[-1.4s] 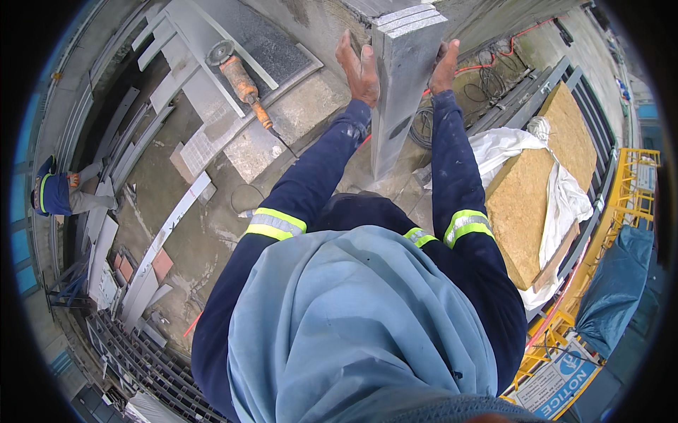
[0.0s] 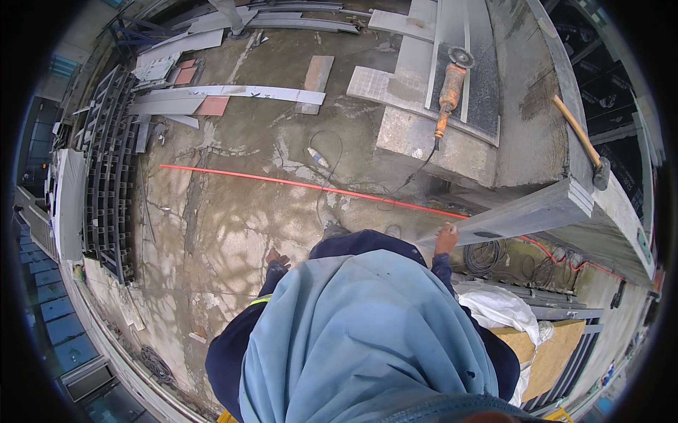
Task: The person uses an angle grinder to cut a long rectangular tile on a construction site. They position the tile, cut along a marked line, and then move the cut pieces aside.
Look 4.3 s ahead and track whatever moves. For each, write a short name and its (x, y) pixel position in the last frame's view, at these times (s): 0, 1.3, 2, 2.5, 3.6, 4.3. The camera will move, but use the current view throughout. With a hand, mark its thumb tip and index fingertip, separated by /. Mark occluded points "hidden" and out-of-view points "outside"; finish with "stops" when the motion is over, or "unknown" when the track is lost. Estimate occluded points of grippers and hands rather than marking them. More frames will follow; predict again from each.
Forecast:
orange angle grinder: (452, 87) (457, 75) (440, 60) outside (560, 45) (565, 58)
left hand: (271, 241)/(277, 248) (247, 143)/(251, 154) (282, 48)/(281, 56) (340, 6)/(344, 11) (353, 12)/(352, 19) (347, 16)/(345, 22)
right hand: (449, 222)/(445, 224) (450, 104)/(468, 112) (437, 99)/(457, 112) (411, 47)/(436, 55) (572, 87)/(581, 109) (576, 100)/(593, 125)

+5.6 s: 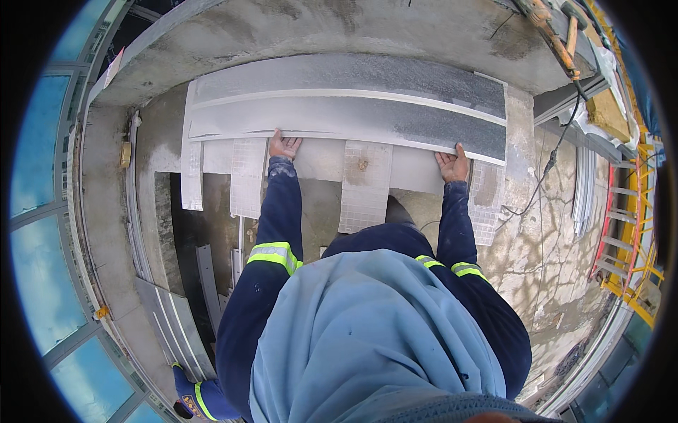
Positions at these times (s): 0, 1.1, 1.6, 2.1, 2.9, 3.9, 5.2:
orange angle grinder: (545, 23) (545, 23) (545, 23) (545, 23) hidden outside (258, 268)
long gray tile with tape stripe: (355, 99) (343, 103) (346, 127) (350, 137) (362, 136) (348, 130) (348, 130)
left hand: (276, 127)/(279, 131) (290, 132)/(292, 133) (289, 158)/(292, 158) (289, 172)/(292, 170) (275, 170)/(283, 167) (322, 275)/(330, 273) (247, 271)/(252, 254)
right hand: (458, 143)/(452, 145) (469, 148)/(462, 148) (468, 175)/(461, 173) (471, 182)/(463, 179) (460, 189)/(452, 191) (518, 0)/outside (279, 290)/(278, 264)

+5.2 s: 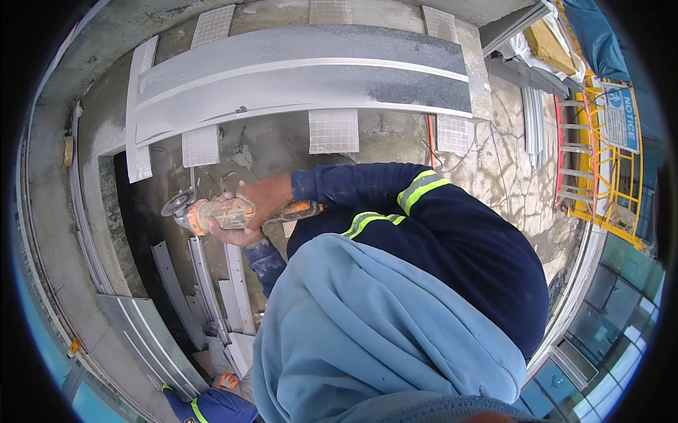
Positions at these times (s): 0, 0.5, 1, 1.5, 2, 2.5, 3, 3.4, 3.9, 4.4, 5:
orange angle grinder: (225, 214) (204, 175) (145, 130) (144, 126) (149, 118) stops
left hand: (213, 219)/(215, 201) (186, 175)/(193, 164) (133, 131)/(141, 125) (142, 126)/(150, 121) (149, 115)/(152, 115) stops
right hand: (255, 231)/(247, 204) (266, 174)/(252, 147) (192, 130)/(186, 108) (185, 128)/(186, 110) (189, 121)/(190, 104) (189, 123)/(192, 106) stops

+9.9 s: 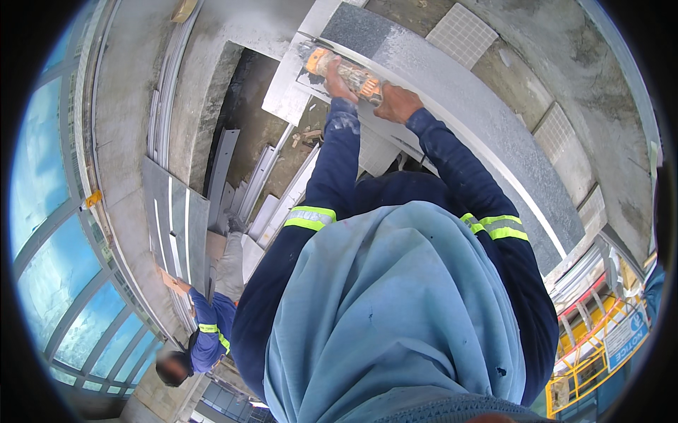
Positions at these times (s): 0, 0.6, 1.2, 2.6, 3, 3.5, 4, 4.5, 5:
orange angle grinder: (344, 75) (346, 76) (350, 78) (353, 81) (350, 78) (357, 81) (354, 80) (353, 80) (360, 83)
left hand: (336, 59)/(339, 57) (338, 60)/(341, 57) (342, 62)/(344, 59) (344, 64)/(348, 62) (342, 62)/(345, 59) (348, 66)/(349, 62) (346, 64)/(348, 61) (346, 65)/(347, 61) (351, 67)/(351, 64)
right hand: (381, 111)/(389, 96) (382, 112)/(391, 97) (386, 115)/(396, 101) (391, 119)/(399, 103) (386, 115)/(395, 99) (393, 121)/(401, 104) (392, 118)/(399, 103) (390, 118)/(398, 102) (396, 122)/(404, 106)

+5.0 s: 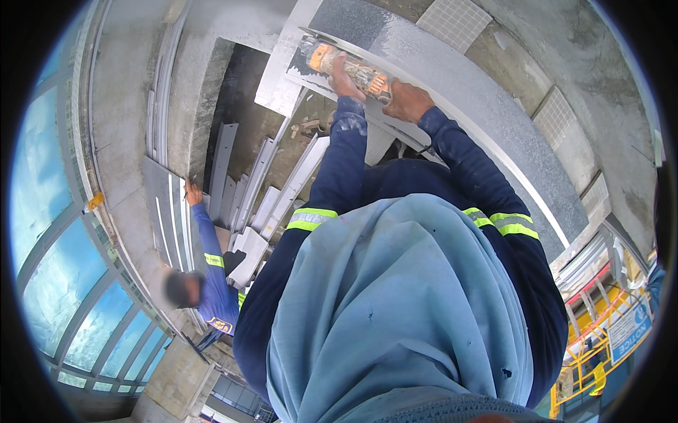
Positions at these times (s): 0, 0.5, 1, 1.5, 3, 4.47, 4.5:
left hand: (341, 56)/(342, 52) (340, 55)/(342, 52) (343, 57)/(346, 53) (345, 58)/(347, 54) (347, 58)/(350, 55) (350, 62)/(353, 59) (352, 63)/(354, 60)
right hand: (389, 109)/(397, 92) (389, 108)/(396, 92) (394, 109)/(401, 95) (393, 113)/(403, 96) (396, 113)/(403, 97) (398, 117)/(408, 101) (399, 117)/(409, 102)

